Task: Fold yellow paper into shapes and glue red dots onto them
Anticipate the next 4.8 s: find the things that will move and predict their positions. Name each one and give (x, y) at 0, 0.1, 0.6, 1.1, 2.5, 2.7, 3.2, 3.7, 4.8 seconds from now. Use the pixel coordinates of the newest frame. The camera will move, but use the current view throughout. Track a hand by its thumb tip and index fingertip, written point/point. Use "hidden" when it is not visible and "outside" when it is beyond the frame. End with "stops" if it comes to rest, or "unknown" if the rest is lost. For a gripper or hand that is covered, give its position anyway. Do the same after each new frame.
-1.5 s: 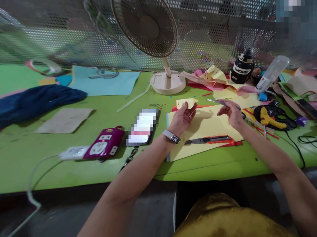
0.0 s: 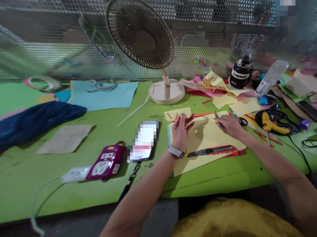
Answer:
yellow paper piece with red dots: (177, 114) (177, 114) (182, 114) (183, 113) (186, 115) (187, 115) (188, 114) (190, 115) (191, 115)
metal tweezers: (218, 119) (218, 118) (216, 118) (220, 116) (213, 126) stops
yellow hot glue gun: (270, 124) (270, 124) (270, 124) (270, 124) (270, 124) (270, 124) (273, 121) (224, 115) (217, 119)
left hand: (184, 113)/(186, 117) (184, 113)/(186, 117) (189, 115)/(189, 119) (191, 114)/(192, 118) (195, 118)/(194, 120) (196, 118)/(195, 121) (198, 117)/(198, 121) (199, 118)/(199, 123) (201, 120)/(202, 123)
right hand: (217, 122)/(214, 120) (216, 123)/(213, 121) (213, 123)/(209, 120) (218, 117)/(214, 116) (260, 109)/(254, 101) (275, 125)/(268, 115) (278, 125)/(275, 120) (219, 123)/(222, 123) (213, 128)/(210, 126)

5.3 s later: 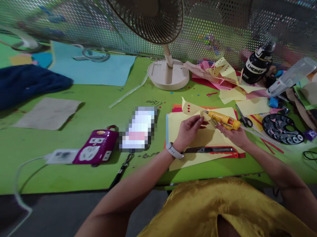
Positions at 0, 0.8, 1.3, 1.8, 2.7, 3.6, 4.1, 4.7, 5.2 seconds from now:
metal tweezers: (214, 123) (214, 123) (214, 123) (214, 123) (214, 123) (214, 123) (214, 123) (223, 112) (228, 110)
yellow hot glue gun: (224, 120) (224, 120) (224, 120) (224, 121) (248, 114) (269, 126) (277, 131) stops
left hand: (206, 118)/(205, 120) (206, 118)/(205, 120) (206, 119)/(205, 121) (206, 119)/(206, 121) (205, 119)/(204, 121) (200, 114)/(199, 116) stops
right hand: (215, 128)/(212, 124) (215, 126)/(213, 123) (215, 126)/(216, 124) (215, 126)/(217, 123) (235, 117)/(237, 120) (261, 130)/(262, 126) (225, 132)/(215, 124) (227, 114)/(226, 113) (221, 109)/(221, 112)

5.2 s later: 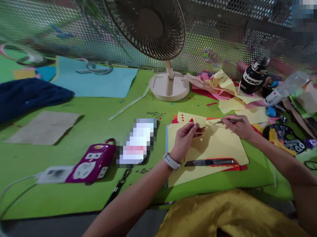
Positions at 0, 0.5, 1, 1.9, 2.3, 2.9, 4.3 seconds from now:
metal tweezers: (228, 120) (222, 101) (223, 100) (221, 103) (221, 103) (220, 104) (227, 101)
right hand: (221, 120)/(221, 122) (217, 95)/(218, 99) (219, 94)/(219, 98) (215, 98)/(217, 100) (214, 99)/(217, 102) (213, 101)/(215, 102) (220, 99)/(221, 100)

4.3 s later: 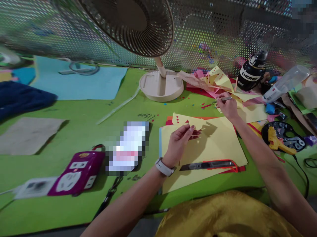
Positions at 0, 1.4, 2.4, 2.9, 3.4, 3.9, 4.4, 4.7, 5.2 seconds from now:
metal tweezers: (223, 99) (216, 118) (218, 124) (217, 126) (213, 113) (211, 108) (231, 94) (216, 102) (215, 101)
left hand: (196, 127)/(195, 130) (200, 128)/(198, 130) (204, 134)/(200, 134) (196, 131)/(193, 136) (192, 129)/(190, 132) stops
right hand: (216, 97)/(217, 98) (221, 122)/(215, 122) (233, 126)/(226, 124) (218, 131)/(219, 133) (223, 111)/(220, 109) (216, 111)/(218, 112) (223, 96)/(225, 94) (210, 101)/(214, 105) (204, 106)/(207, 107)

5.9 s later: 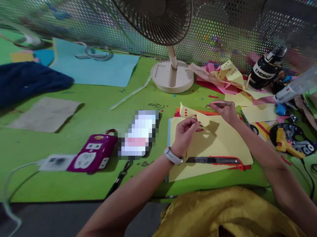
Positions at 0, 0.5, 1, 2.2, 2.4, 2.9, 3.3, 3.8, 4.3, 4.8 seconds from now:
metal tweezers: (221, 104) (221, 104) (222, 104) (225, 113) (225, 113) (226, 112) (225, 112) (232, 108) (218, 112) (221, 113)
right hand: (209, 105)/(209, 106) (209, 104)/(209, 106) (212, 102)/(211, 103) (208, 112)/(207, 114) (208, 112)/(206, 114) (209, 111)/(208, 113) (209, 111)/(208, 114) (215, 106)/(213, 105) (202, 118)/(205, 106) (202, 118)/(205, 108)

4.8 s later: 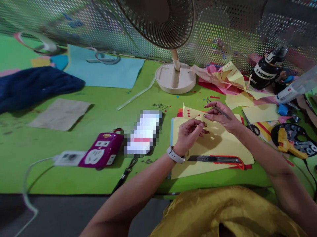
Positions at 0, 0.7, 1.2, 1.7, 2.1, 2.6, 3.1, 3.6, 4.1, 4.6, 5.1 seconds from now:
yellow paper piece with red dots: (196, 114) (196, 111) (201, 107) (203, 117) (203, 123) (207, 106) (200, 104) (190, 109) (192, 111) stops
metal tweezers: (222, 113) (227, 102) (228, 104) (227, 108) (225, 117) (226, 108) (226, 106) (224, 103) (226, 134) (224, 132) (224, 132)
tiny red paper dot: (199, 115) (201, 109) (207, 104) (206, 113) (207, 110) (207, 107) (208, 104) (197, 108) (199, 110) stops
left hand: (207, 123)/(203, 126) (204, 119)/(201, 121) (185, 107)/(183, 108) (192, 108)/(185, 120) (196, 111)/(186, 123) (192, 111)/(193, 111) (203, 117)/(202, 112) (201, 114)/(199, 116) (202, 116)/(199, 118) stops
right hand: (203, 118)/(206, 108) (211, 103)/(217, 98) (212, 108)/(217, 99) (215, 108)/(214, 108) (209, 121)/(215, 120) (215, 104)/(217, 108) (211, 103)/(214, 107) (213, 98)/(209, 94) (230, 130)/(218, 126) (274, 135)/(267, 127) (286, 150)/(286, 142)

